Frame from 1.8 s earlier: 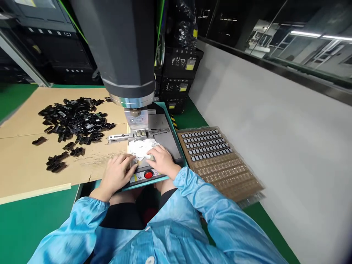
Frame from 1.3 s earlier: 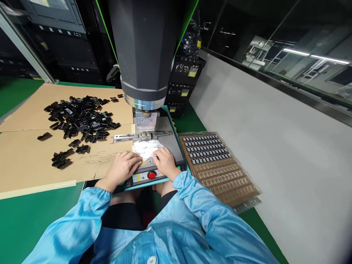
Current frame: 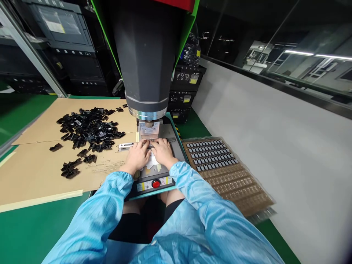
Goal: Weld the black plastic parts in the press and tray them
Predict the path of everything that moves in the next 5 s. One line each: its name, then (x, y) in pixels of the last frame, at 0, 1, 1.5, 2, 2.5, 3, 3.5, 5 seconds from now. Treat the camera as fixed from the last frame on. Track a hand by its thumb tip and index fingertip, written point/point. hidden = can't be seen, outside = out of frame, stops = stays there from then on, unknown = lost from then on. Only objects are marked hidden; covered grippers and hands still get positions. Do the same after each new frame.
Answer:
black plastic part: hidden hidden hidden (68, 173) (107, 162) (148, 141) (149, 144) (149, 144)
black plastic part: hidden hidden hidden (78, 165) (140, 150) (152, 141) (154, 144) (154, 144)
left hand: (149, 150)/(148, 142) (130, 167)/(127, 155) (74, 175)/(67, 171) (81, 174)/(81, 172) (109, 168)/(111, 163) (148, 144)/(147, 142) (134, 163)/(131, 151) (152, 164)/(149, 152)
right hand: (154, 149)/(151, 142) (154, 159)/(154, 149) (104, 163)/(99, 156) (94, 162)/(89, 161) (147, 152)/(143, 148) (152, 145)/(151, 141) (168, 158)/(167, 149) (153, 161)/(152, 149)

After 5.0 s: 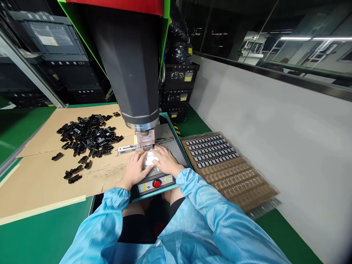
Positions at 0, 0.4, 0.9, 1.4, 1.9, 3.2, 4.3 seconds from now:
black plastic part: (146, 147) (146, 147) (145, 143) (145, 145) (152, 149) (143, 173) (133, 175)
black plastic part: (150, 147) (150, 147) (151, 143) (159, 148) (162, 149) (148, 172) (146, 174)
left hand: (151, 165)/(147, 153) (153, 165)/(150, 151) (146, 145)/(145, 144) (143, 147)/(142, 145) (148, 152)/(148, 148) (141, 175)/(141, 171) (133, 176)/(131, 172)
right hand: (152, 161)/(151, 149) (149, 162)/(149, 149) (149, 144)/(150, 139) (157, 151)/(156, 146) (160, 151)/(161, 147) (145, 174)/(147, 168) (146, 174)/(146, 166)

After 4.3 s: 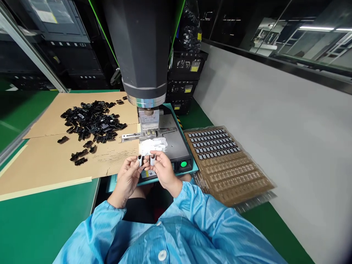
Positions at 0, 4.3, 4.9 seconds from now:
black plastic part: (153, 158) (239, 156) (243, 154)
right hand: (151, 160)/(151, 153) (239, 160)/(239, 156) (224, 147)/(223, 144)

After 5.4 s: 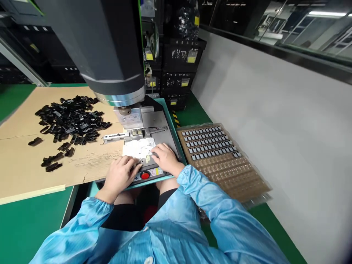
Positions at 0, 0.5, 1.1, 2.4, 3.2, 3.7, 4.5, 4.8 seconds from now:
small white plastic piece: hidden hidden (126, 150) (134, 132) (134, 132) (134, 132) hidden hidden
small white plastic piece: hidden hidden (157, 145) (139, 132) (139, 132) (139, 132) hidden hidden
left hand: (140, 165)/(137, 162) (137, 158)/(136, 158) (126, 151)/(125, 152) (125, 143)/(128, 137) (128, 156)/(127, 150) (128, 156)/(130, 154) (58, 163)/(60, 160) (58, 166)/(62, 162)
right hand: (153, 156)/(151, 154) (153, 151)/(152, 152) (161, 150)/(158, 148) (137, 148)/(134, 141) (138, 158)/(135, 154) (139, 156)/(136, 153) (72, 155)/(69, 146) (73, 151)/(71, 147)

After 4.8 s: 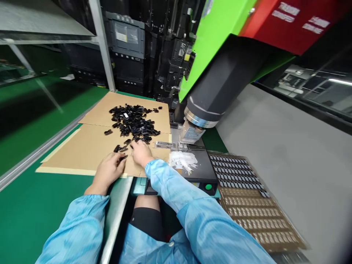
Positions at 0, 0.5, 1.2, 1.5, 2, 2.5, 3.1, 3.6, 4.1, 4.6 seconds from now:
black plastic part: (123, 157) (167, 154) (182, 148) stops
black plastic part: (132, 146) (187, 153) (186, 149) stops
left hand: (125, 160)/(124, 157) (166, 158)/(164, 154) (182, 152)/(181, 146) (171, 163)/(168, 151) (162, 183)/(163, 167) (178, 185)/(181, 169) (173, 183)/(176, 168) (173, 181)/(174, 165) (170, 177)/(168, 160) (179, 170)/(172, 155)
right hand: (133, 150)/(131, 146) (189, 157)/(185, 151) (189, 153)/(185, 147) (206, 171)/(203, 160) (210, 187)/(208, 174) (186, 177)/(182, 166) (184, 173)/(181, 163) (179, 181)/(177, 171) (180, 179)/(175, 177) (189, 164)/(187, 159)

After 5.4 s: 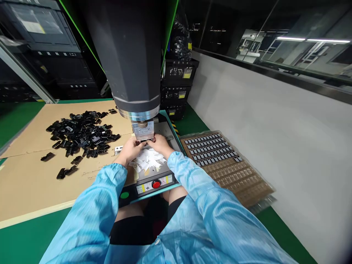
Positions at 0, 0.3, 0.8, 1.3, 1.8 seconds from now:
black plastic part: (143, 142) (143, 158) (148, 181) (146, 183) (145, 186)
black plastic part: (151, 140) (153, 155) (155, 178) (156, 177) (156, 182)
left hand: (147, 142)/(146, 141) (146, 162)/(143, 155) (152, 187)/(148, 177) (146, 185)/(145, 180) (143, 185)/(147, 176)
right hand: (148, 141)/(149, 141) (152, 160)/(151, 153) (154, 183)/(154, 173) (157, 180)/(157, 168) (157, 180)/(154, 173)

